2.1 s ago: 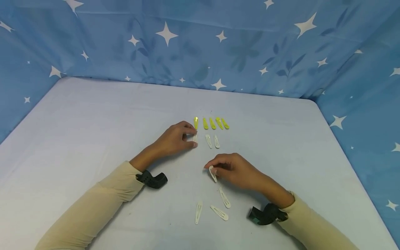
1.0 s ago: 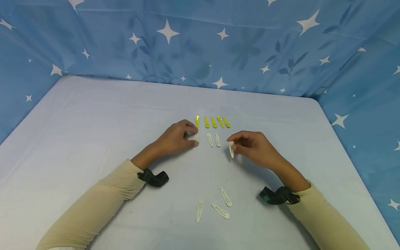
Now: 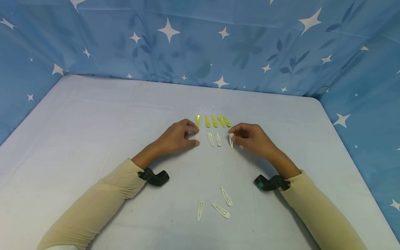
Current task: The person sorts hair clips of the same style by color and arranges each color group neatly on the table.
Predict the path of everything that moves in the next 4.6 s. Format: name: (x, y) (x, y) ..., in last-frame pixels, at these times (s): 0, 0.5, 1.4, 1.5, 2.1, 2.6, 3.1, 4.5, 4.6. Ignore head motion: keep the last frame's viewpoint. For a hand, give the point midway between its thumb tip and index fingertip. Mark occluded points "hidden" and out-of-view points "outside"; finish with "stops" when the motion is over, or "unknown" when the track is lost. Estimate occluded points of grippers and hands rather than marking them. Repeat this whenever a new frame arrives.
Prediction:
right hand: (234, 137) (231, 134) (229, 135) (229, 135) (232, 132) (234, 135) (235, 140) (228, 184) (227, 187)

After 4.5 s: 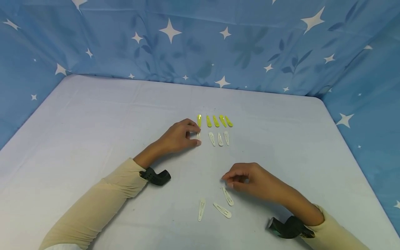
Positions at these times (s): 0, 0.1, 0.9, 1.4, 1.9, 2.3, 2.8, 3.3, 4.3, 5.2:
white snap hair clip: (228, 197) (228, 197) (227, 195) (227, 191) (233, 181) (240, 166) (246, 157) (242, 154) (239, 141) (234, 137)
right hand: (229, 184) (228, 187) (225, 196) (227, 193) (231, 184) (238, 164) (246, 153) (244, 151) (241, 137) (236, 132)

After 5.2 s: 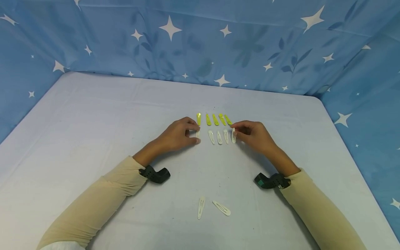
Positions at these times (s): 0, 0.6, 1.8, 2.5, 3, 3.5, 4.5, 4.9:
right hand: (236, 131) (237, 132) (236, 134) (225, 153) (216, 167) (210, 180) (202, 197) (204, 201)

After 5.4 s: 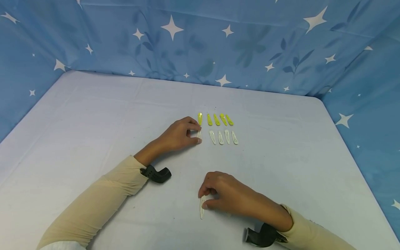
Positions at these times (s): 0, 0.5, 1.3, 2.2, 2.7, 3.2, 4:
white snap hair clip: (202, 207) (200, 203) (210, 178) (226, 160) (235, 148) (243, 141) (242, 137)
right hand: (204, 204) (203, 202) (206, 175) (226, 155) (236, 144) (246, 135) (244, 133)

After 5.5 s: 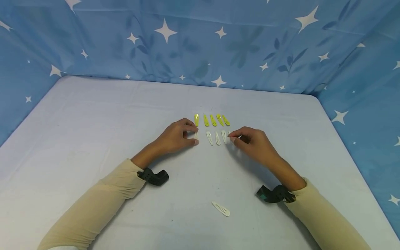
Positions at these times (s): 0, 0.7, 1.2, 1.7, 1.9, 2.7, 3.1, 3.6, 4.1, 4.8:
white snap hair clip: (221, 209) (221, 209) (221, 209) (221, 209) (221, 209) (221, 207) (219, 200) (219, 194) (226, 169) (238, 147)
right hand: (234, 139) (223, 174) (221, 195) (218, 204) (219, 207) (219, 204) (218, 198) (219, 191) (227, 167) (239, 143)

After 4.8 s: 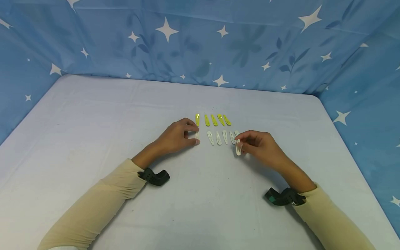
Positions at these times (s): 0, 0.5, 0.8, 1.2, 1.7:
white snap hair clip: (239, 147) (248, 136) (248, 136) (246, 137) hidden
right hand: (241, 144) (251, 133) stops

